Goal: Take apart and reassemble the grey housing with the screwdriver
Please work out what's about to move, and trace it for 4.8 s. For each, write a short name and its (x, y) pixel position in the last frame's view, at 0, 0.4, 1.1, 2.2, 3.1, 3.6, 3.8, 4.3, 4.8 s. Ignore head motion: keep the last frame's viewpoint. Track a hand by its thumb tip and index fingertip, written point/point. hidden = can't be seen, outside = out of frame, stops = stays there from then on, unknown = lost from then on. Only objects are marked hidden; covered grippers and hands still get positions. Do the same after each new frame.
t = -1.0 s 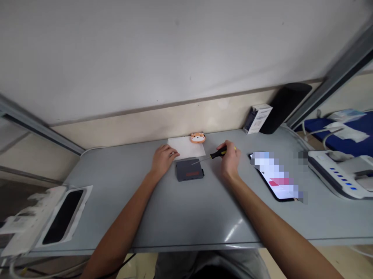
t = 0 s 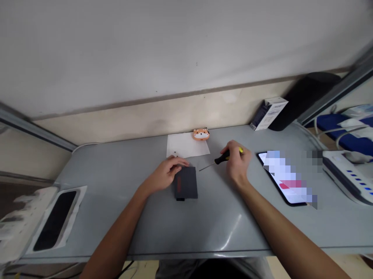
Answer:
black and yellow screwdriver: (222, 158) (219, 166) (221, 167) (233, 161) (234, 172) (217, 175) (229, 165) (232, 165) (236, 167)
grey housing cover with red lettering: (186, 183) (183, 181) (185, 182) (183, 181) (201, 178) (209, 177) (218, 176) (224, 172) (242, 177)
grey housing base tray: hidden hidden hidden hidden hidden (190, 183) (191, 182) (198, 181) (197, 181)
green circuit board: hidden hidden hidden hidden hidden (195, 176) (198, 176) (204, 176) (202, 176)
left hand: (179, 166)/(189, 168) (178, 164)/(189, 168) (199, 185)/(201, 180) (178, 196)/(189, 169) (197, 195)/(198, 171) (194, 195)/(196, 163) (192, 192)/(195, 163) (205, 188)/(207, 166) (204, 184)/(208, 167)
right hand: (229, 144)/(223, 156) (223, 149)/(220, 163) (228, 150)/(223, 164) (240, 142)/(235, 158) (235, 156)/(232, 177) (217, 161)/(218, 179) (233, 150)/(229, 165) (230, 150)/(232, 166) (239, 151)/(237, 166)

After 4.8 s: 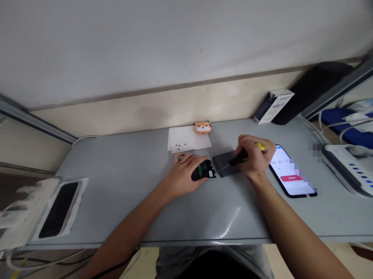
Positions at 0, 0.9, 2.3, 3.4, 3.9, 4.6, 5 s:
black and yellow screwdriver: (238, 159) (215, 162) (234, 142) (237, 143) (227, 145) (225, 144) (258, 150)
grey housing base tray: (198, 174) (188, 165) stops
green circuit board: (203, 169) (208, 195) (206, 191) (210, 196) (201, 187) stops
left hand: (205, 177)/(209, 160) (210, 197)/(211, 176) (193, 143)/(193, 144) (213, 201)/(211, 190) (175, 156)/(172, 162) (174, 157)/(166, 169) (168, 150)/(160, 161)
right hand: (242, 143)/(240, 158) (212, 147)/(213, 163) (247, 131)/(238, 137) (259, 138)/(246, 141) (248, 137)/(236, 143) (242, 133)/(232, 141) (273, 131)/(261, 150)

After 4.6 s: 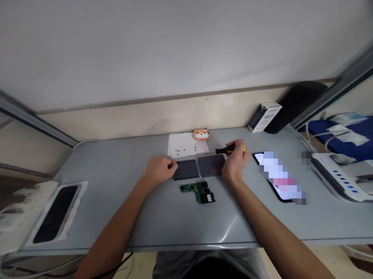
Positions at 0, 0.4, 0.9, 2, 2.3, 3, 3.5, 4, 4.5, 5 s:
black and yellow screwdriver: (222, 150) (251, 155) (229, 202) (206, 172) (204, 173) (221, 152) (219, 147) (218, 147) (221, 148) (216, 155)
green circuit board: (199, 191) (199, 191) (198, 192) (189, 168) (188, 169) (191, 168) stops
tiny black screw: (195, 150) (195, 150) (195, 150) (195, 150) (195, 150) (195, 150) (195, 150) (196, 149) (196, 150) (188, 160)
left hand: (174, 162)/(166, 174) (168, 155)/(161, 166) (163, 155)/(156, 163) (172, 167)/(176, 163) (171, 169)/(176, 161) (193, 176)/(197, 160) (193, 178)/(196, 163) (195, 178)/(197, 164) (194, 176)/(196, 164) (189, 164)/(188, 161)
right hand: (238, 141)/(228, 148) (264, 139)/(254, 156) (210, 202)/(210, 197) (196, 175)/(193, 172) (197, 176)/(191, 172) (238, 138)/(226, 149) (232, 135)/(223, 148) (229, 133)/(222, 146) (234, 135)/(225, 146) (228, 141)/(221, 153)

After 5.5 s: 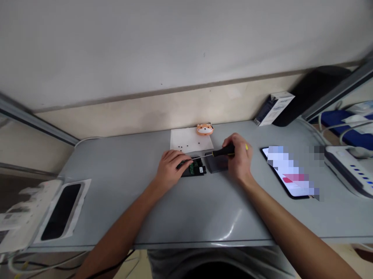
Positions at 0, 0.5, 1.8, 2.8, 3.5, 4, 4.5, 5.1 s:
black and yellow screwdriver: (220, 152) (221, 152) (215, 155) (214, 155) (214, 155) (210, 150) (207, 147) (214, 144)
left hand: (191, 160)/(190, 161) (192, 162)/(192, 163) (199, 174)/(199, 160) (199, 174)/(199, 160) (198, 174)/(199, 160) (199, 175)/(198, 163) (198, 173)/(197, 167) (199, 173)/(196, 167)
right hand: (232, 136)/(225, 149) (229, 131)/(227, 146) (216, 144)/(214, 152) (217, 143)/(215, 151) (217, 143)/(215, 150) (198, 139)/(210, 147) (211, 134)/(209, 141) (218, 128)/(215, 139)

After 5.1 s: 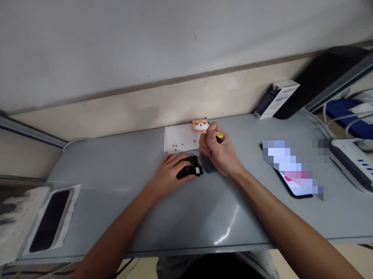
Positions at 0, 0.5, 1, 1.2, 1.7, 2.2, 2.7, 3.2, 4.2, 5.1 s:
right hand: (213, 127)/(210, 138) (213, 123)/(200, 137) (213, 122)/(199, 138) (205, 135)/(211, 141) (205, 135)/(208, 141) (204, 134)/(209, 140) (205, 134)/(207, 139) (211, 129)/(203, 140) (209, 130)/(199, 141) (195, 137)/(203, 143)

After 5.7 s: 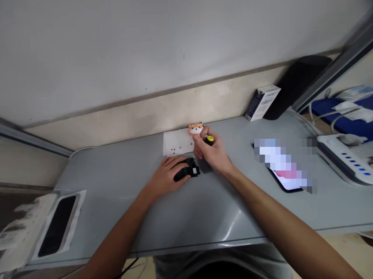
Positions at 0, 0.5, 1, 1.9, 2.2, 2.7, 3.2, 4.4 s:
black and yellow screwdriver: (202, 148) (201, 147) (196, 148) (207, 135) (199, 143) (197, 144) (194, 149) (178, 152)
tiny black screw: hidden hidden hidden (187, 146) (176, 158) (176, 158) hidden hidden
left hand: (188, 174)/(189, 169) (189, 174)/(190, 168) (189, 174)/(190, 168) (178, 161)/(179, 155) (177, 159)/(177, 157) (175, 159)/(176, 160) (169, 164)/(176, 162) (170, 166)/(179, 166)
right hand: (194, 133)/(201, 141) (204, 127)/(199, 139) (201, 131)/(189, 140) (216, 119)/(208, 130) (213, 123)/(202, 136) (209, 126)/(200, 138) (199, 133)/(195, 143) (170, 144)/(175, 152)

